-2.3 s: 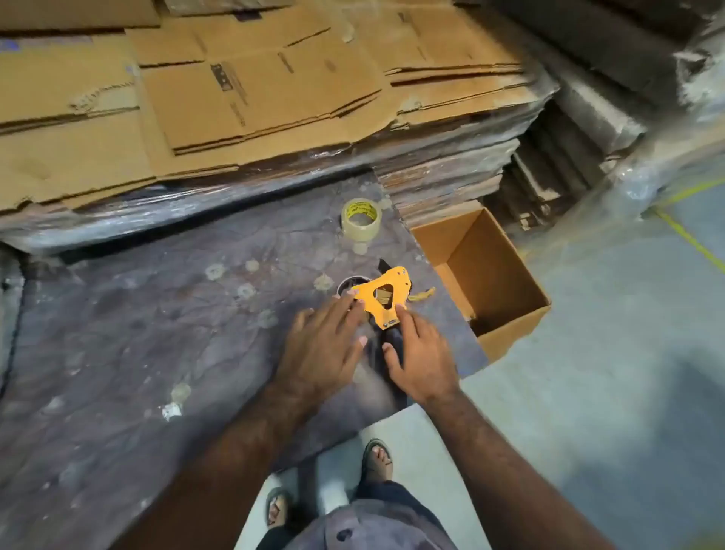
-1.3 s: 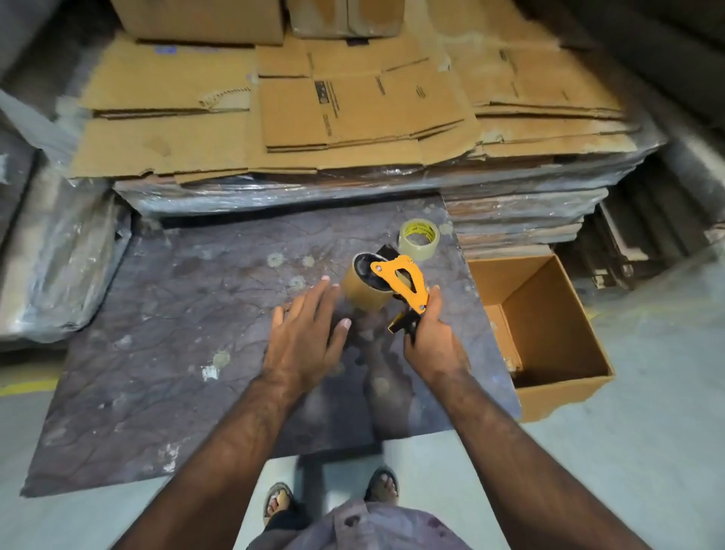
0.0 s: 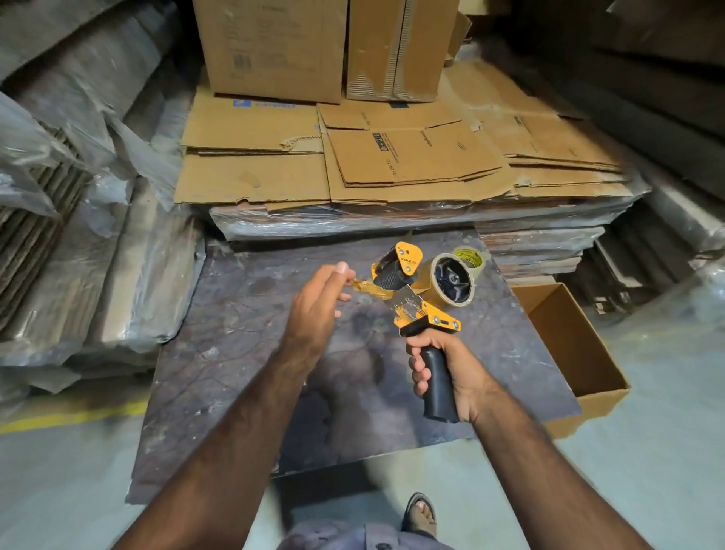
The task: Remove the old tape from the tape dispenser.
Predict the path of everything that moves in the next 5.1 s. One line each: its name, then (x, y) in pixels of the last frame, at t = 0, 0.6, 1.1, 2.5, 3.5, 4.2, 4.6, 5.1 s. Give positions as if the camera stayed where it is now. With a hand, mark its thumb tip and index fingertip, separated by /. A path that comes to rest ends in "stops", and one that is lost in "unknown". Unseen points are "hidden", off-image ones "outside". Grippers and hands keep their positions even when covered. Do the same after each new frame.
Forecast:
orange and black tape dispenser: (424, 318) (427, 310) (467, 284) (512, 256) (467, 282) (481, 268) (477, 268) (485, 259)
brown tape roll: (446, 280) (448, 277) (490, 252) (546, 232) (464, 225) (449, 252) (446, 249) (448, 243)
left hand: (340, 266)/(358, 278) (392, 288)/(383, 280) (410, 259)/(408, 258) (443, 273)/(455, 261) (409, 217)/(409, 223) (415, 266)/(442, 222) (422, 269)/(453, 229) (413, 275)/(455, 229)
right hand: (403, 348)/(414, 353) (407, 341)/(415, 347) (450, 321)/(459, 328) (488, 282)/(499, 287) (459, 308)/(463, 317) (497, 291)/(505, 278) (490, 287)/(500, 275) (501, 286)/(509, 268)

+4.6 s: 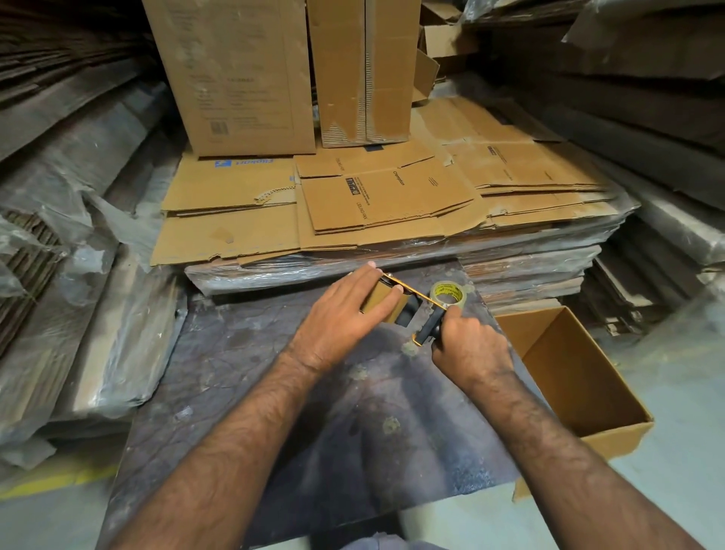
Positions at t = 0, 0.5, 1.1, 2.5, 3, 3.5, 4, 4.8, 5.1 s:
orange and black tape dispenser: (426, 315) (435, 306) (436, 315) (423, 353) (431, 338) (432, 340) (432, 336) (427, 348) (425, 353)
brown tape roll: (384, 302) (392, 294) (397, 297) (402, 310) (407, 312) (401, 316) (399, 319) (402, 315) (393, 310)
left hand: (366, 322)/(388, 281) (360, 327)/(391, 281) (364, 323)/(395, 279) (394, 335)/(388, 283) (364, 332)/(413, 297) (378, 333)/(392, 288) (376, 330)/(387, 291) (397, 328)/(412, 294) (393, 320)/(379, 289)
right hand: (441, 335)/(451, 321) (453, 333)/(460, 313) (445, 337)/(458, 318) (428, 383)/(432, 377) (444, 361)/(449, 351) (442, 365)/(448, 350) (445, 358)/(452, 344) (445, 375)/(448, 373) (435, 379)/(441, 379)

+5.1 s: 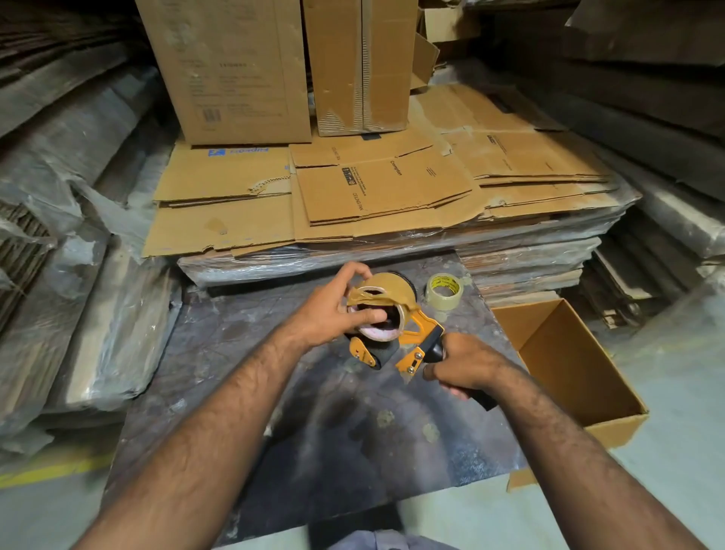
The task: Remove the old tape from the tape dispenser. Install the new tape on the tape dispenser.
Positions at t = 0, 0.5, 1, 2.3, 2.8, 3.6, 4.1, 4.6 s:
orange and black tape dispenser: (419, 347) (397, 348) (399, 350) (498, 353) (499, 338) (498, 342) (427, 334) (383, 332)
brown tape roll: (382, 306) (369, 305) (312, 304) (413, 325) (411, 332) stops
clear tape roll with yellow core: (444, 291) (444, 291) (444, 291) (444, 291) (444, 291) (427, 272) (343, 272) (315, 305)
left hand: (386, 314)/(372, 283) (372, 307)/(366, 282) (312, 303)/(301, 296) (408, 335)/(405, 333) (436, 312)/(434, 288) (419, 274)/(415, 275) (362, 284)/(338, 283) (327, 325)/(296, 262)
right hand: (428, 373)/(434, 373) (399, 384)/(400, 381) (398, 385)/(401, 387) (492, 373)/(504, 371) (494, 363)/(492, 370) (496, 370)/(495, 379) (428, 360)/(435, 367) (382, 364)/(384, 368)

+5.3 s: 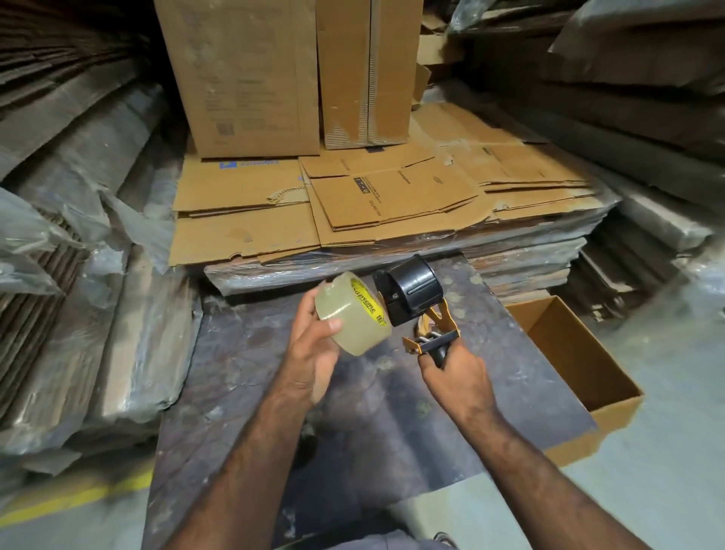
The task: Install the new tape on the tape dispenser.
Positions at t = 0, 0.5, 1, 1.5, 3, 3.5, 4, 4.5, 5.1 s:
orange and black tape dispenser: (431, 329) (446, 327) (471, 329) (483, 327) (463, 321) (458, 323) (456, 328) (447, 329) (441, 335)
clear tape roll with yellow core: (353, 313) (371, 301) (403, 312) (435, 310) (426, 302) (424, 306) (422, 310) (413, 312) (408, 290)
left hand: (346, 326)/(342, 288) (376, 311)/(345, 287) (425, 335)/(391, 300) (448, 341)/(431, 294) (446, 295)/(428, 253) (455, 266)/(426, 259) (449, 325)/(414, 262) (439, 347)/(420, 261) (434, 298)/(378, 247)
right hand: (420, 352)/(436, 351) (439, 351)/(454, 350) (464, 349)/(480, 347) (479, 349)/(497, 342) (468, 341)/(483, 336) (469, 341)/(480, 338) (463, 345)/(474, 337) (451, 345)/(462, 334) (446, 359)/(457, 362)

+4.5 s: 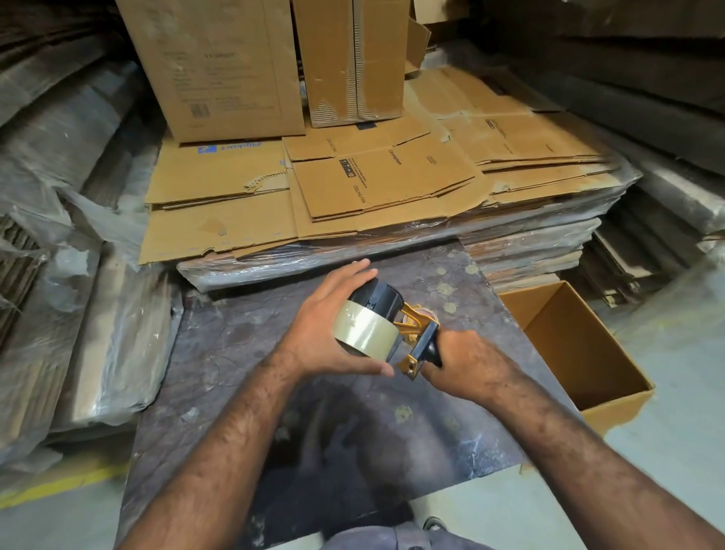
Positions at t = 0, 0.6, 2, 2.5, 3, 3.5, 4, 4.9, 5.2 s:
orange and black tape dispenser: (417, 340) (408, 349) (422, 349) (424, 354) (408, 358) (416, 362) (411, 363) (412, 375) (405, 379)
clear tape roll with yellow core: (366, 331) (364, 304) (387, 333) (383, 320) (365, 323) (374, 336) (376, 342) (380, 353) (372, 349)
left hand: (393, 372)/(379, 270) (390, 315)/(332, 253) (402, 372)/(402, 303) (409, 323)/(387, 274) (329, 249)/(369, 286) (401, 341)/(384, 282) (379, 345)/(380, 315) (392, 338)/(389, 324) (390, 330)/(374, 334)
right hand: (418, 360)/(434, 345) (412, 377)/(423, 380) (444, 375)/(443, 361) (435, 383)/(445, 366) (417, 392)/(425, 374) (439, 385)/(436, 370) (433, 391)/(432, 376) (434, 397)/(431, 384) (423, 402)/(424, 391)

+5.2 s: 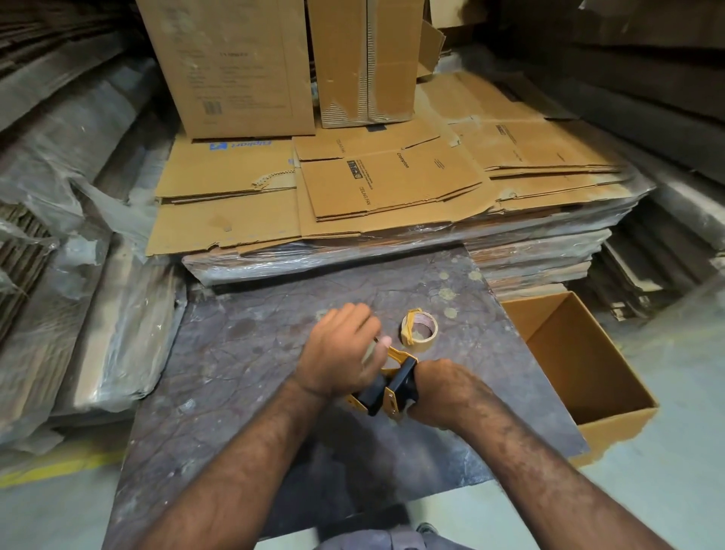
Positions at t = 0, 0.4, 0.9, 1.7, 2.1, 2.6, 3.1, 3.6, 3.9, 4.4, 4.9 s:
orange and black tape dispenser: (397, 381) (395, 382) (400, 366) (410, 363) (414, 355) (410, 350) (421, 350) (435, 342) (432, 341) (449, 335) (451, 338)
clear tape roll with yellow core: (365, 349) (358, 345) (373, 320) (384, 316) (397, 300) (409, 294) (430, 298) (464, 297) (448, 290) (473, 286) (468, 283)
left hand: (384, 332)/(368, 335) (336, 279)/(353, 314) (361, 318)/(337, 298) (351, 288)/(357, 308) (408, 328)/(368, 324) (407, 331)/(383, 330) (406, 335)/(396, 341) (375, 330)/(377, 321) (423, 320)/(412, 304) (418, 308)/(403, 313) (398, 343)/(391, 345)
right hand: (414, 405)/(415, 394) (417, 404)/(416, 390) (403, 397)/(411, 394) (408, 390)/(423, 382) (401, 383)/(413, 378) (401, 393)/(406, 393) (395, 393)/(405, 390) (414, 388)/(416, 386) (412, 387)/(416, 383) (429, 378)/(429, 380) (438, 380)/(435, 383)

